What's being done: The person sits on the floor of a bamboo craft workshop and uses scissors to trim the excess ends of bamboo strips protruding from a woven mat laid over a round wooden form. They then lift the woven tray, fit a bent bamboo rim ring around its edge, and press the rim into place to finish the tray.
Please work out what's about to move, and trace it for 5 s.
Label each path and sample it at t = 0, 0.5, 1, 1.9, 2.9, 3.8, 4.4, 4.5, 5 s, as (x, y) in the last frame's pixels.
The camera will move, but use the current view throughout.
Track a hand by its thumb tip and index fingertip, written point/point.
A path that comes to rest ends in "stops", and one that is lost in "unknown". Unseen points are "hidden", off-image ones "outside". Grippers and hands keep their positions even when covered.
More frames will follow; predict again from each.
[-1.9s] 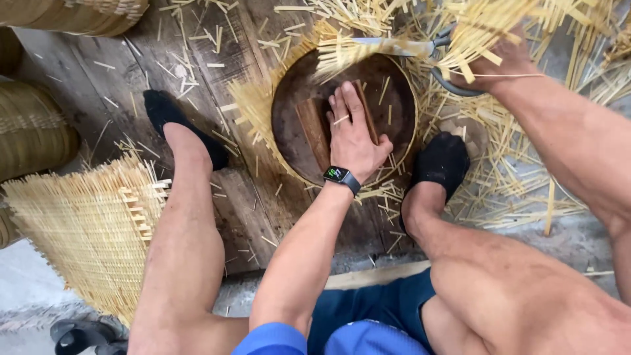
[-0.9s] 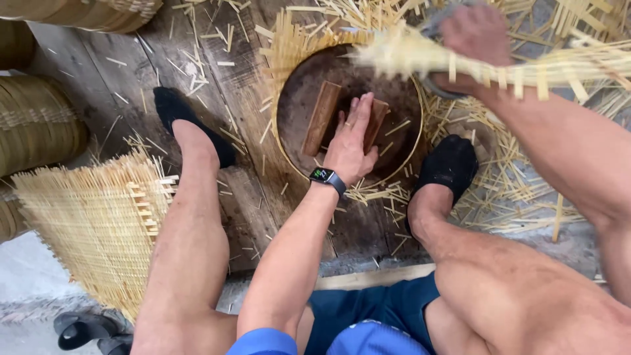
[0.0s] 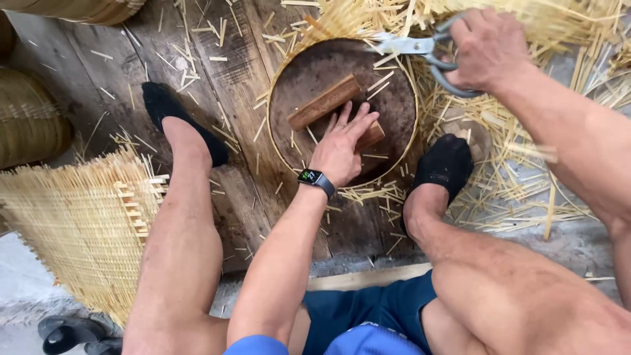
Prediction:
large grey metal scissors: (422, 46) (419, 56) (441, 86) (423, 58) (438, 52) (417, 55) (486, 34) (488, 31) outside
dark round wooden form with two cleats: (342, 112) (342, 116) (344, 111) (345, 114) (343, 120) (335, 126) (338, 131) stops
round woven bamboo tray: (342, 112) (342, 116) (344, 111) (345, 114) (342, 120) (334, 126) stops
left hand: (349, 153)/(376, 111) (373, 123)/(352, 89) (356, 92)/(338, 79) (371, 98)/(355, 83) (385, 116)/(365, 96) (383, 151)/(367, 135) (386, 160)/(368, 150) (385, 158)/(369, 149) (387, 121)/(383, 104)
right hand: (443, 55)/(463, 34) (443, 70)/(463, 47) (449, 113)/(473, 90) (431, 80)/(462, 50) (451, 73)/(485, 40) (431, 54)/(445, 47) (458, 33)/(481, 38) (478, 59)/(499, 77) outside

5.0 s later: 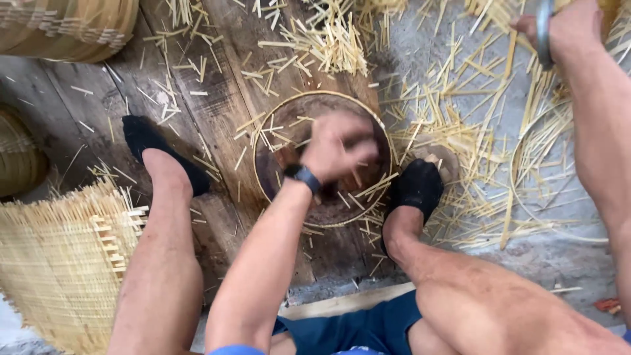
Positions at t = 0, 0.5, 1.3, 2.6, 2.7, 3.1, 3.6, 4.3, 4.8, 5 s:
large grey metal scissors: (544, 30) (472, 61) stops
dark round wooden form with two cleats: (322, 158) (322, 158) (322, 158) (317, 114) (318, 115) (309, 118) (318, 82) (364, 122) (305, 121) (305, 121)
round woven bamboo tray: (322, 158) (324, 155) (329, 159) (317, 114) (318, 115) (303, 121) (292, 67) (241, 94) (307, 122) (305, 126)
left hand: (370, 151)/(365, 134) (350, 95)/(335, 92) (268, 141)/(263, 141) (325, 176)/(321, 180) (320, 175)/(306, 176) (271, 163)/(257, 167) (253, 116)/(241, 71) (107, 77)/(144, 123) (234, 92)/(221, 79) (393, 172)/(379, 140)
right hand: (515, 26)/(566, 25) (380, 143)/(385, 136) (417, 161)/(415, 158) (388, 128)/(395, 127) (390, 129)/(398, 125) (303, 138)/(324, 108) (298, 125)/(301, 95) (389, 162)/(387, 137) (386, 177)/(384, 167) (387, 174)/(391, 170)

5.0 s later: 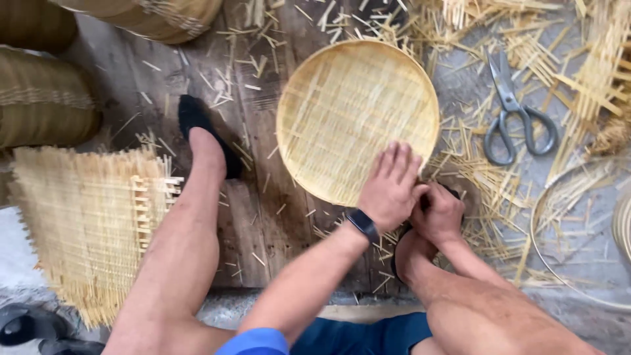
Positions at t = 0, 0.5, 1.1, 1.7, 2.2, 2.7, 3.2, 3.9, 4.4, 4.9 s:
round woven bamboo tray: (357, 122) (361, 96) outside hidden hidden hidden hidden hidden hidden hidden
square woven bamboo mat: (94, 229) (94, 229) (94, 229) (94, 229) (94, 229) (73, 285) (84, 267) (372, 117) (357, 109) (355, 132)
thin bamboo rim ring: (599, 233) (599, 233) (599, 233) (599, 233) (599, 233) (599, 233) (599, 233) (599, 233) (599, 233) outside
left hand: (422, 185)/(416, 153) (327, 172)/(336, 158) outside (8, 21)/outside (187, 255)/(155, 253) (140, 266)/(144, 273) (199, 285)/(202, 284) (299, 144)/(293, 133) (286, 142)/(283, 130) (284, 110)/(271, 101)
right hand: (413, 191)/(418, 187) (423, 189)/(423, 181) (428, 184)/(429, 177) (427, 182)/(427, 174) (424, 181)/(425, 179) (425, 182)/(427, 181) (434, 160)/(432, 157) (437, 132)/(440, 119) (504, 157)/(526, 152) (558, 242)/(556, 230)

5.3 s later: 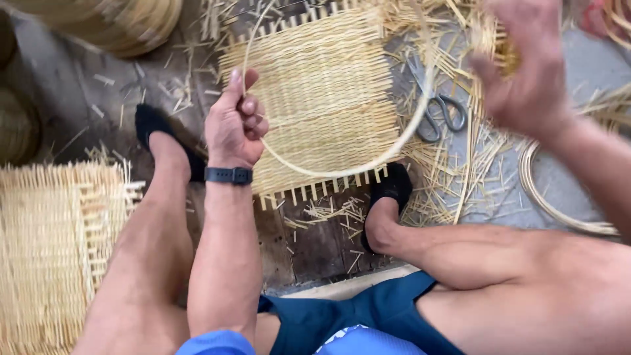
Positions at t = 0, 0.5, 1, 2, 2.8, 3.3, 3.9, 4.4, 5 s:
square woven bamboo mat: (314, 101) (314, 101) (314, 101) (314, 101) (314, 101) (324, 94) (316, 102) (310, 102) (316, 113)
thin bamboo rim ring: (335, 79) (328, 109) (310, 102) (317, 111) (318, 111) (333, 101) (322, 110) (317, 109) (318, 119)
left hand: (234, 72)/(254, 75) (215, 89)/(228, 99) (237, 113)/(236, 113) (253, 130)/(248, 125) (255, 130)/(250, 126) unknown
right hand: (461, 66)/(466, 23) (387, 59)/(370, 42) (376, 85)/(379, 77) (376, 95)/(381, 91) (382, 93)/(387, 87) (308, 168)/(300, 131) (298, 156)/(292, 130) (314, 37)/(319, 42) (344, 38)/(335, 37)

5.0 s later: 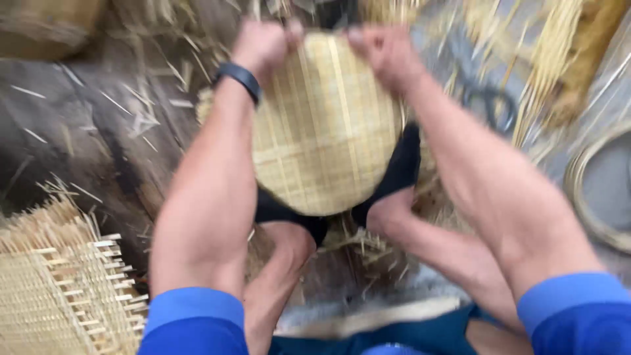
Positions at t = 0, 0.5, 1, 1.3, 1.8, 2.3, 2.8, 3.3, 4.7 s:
square woven bamboo mat: (323, 123) (322, 118) (316, 136) (314, 130) (311, 131) (324, 119) (322, 121) (323, 122) (329, 131)
left hand: (293, 17)/(287, 33) (303, 31)/(286, 48) (244, 55)/(232, 42) (228, 77)/(234, 88) (212, 119)/(209, 112) (224, 101)/(249, 121) (224, 142)/(230, 147) (245, 113)/(251, 117) (317, 153)/(282, 124)
right hand: (361, 28)/(347, 25) (353, 26)/(336, 32) (252, 52)/(255, 54) (230, 69)/(258, 56) (223, 90)/(248, 79) (239, 79)/(252, 62) (546, 145)/(557, 118) (378, 104)/(390, 103) (343, 135)/(325, 90)

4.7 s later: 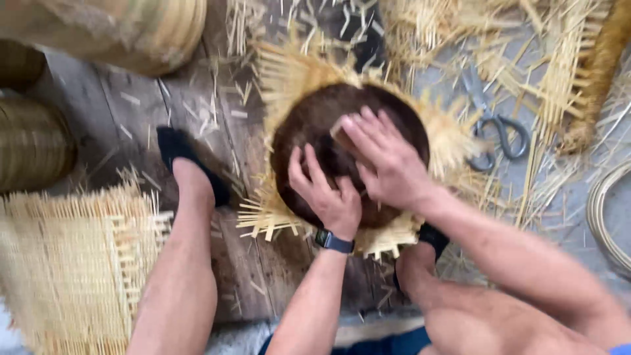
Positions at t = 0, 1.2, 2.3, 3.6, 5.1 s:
large grey metal scissors: (486, 115) (431, 144) (431, 131) (429, 114) (414, 114)
left hand: (338, 172)/(309, 144) (378, 177)/(365, 127) (357, 185)/(370, 143) (362, 193)/(364, 163) (379, 178)/(341, 131)
right hand: (363, 157)/(347, 116) (436, 166)/(453, 162) (442, 135)/(457, 132) (452, 121)/(461, 120) (423, 125)/(443, 115)

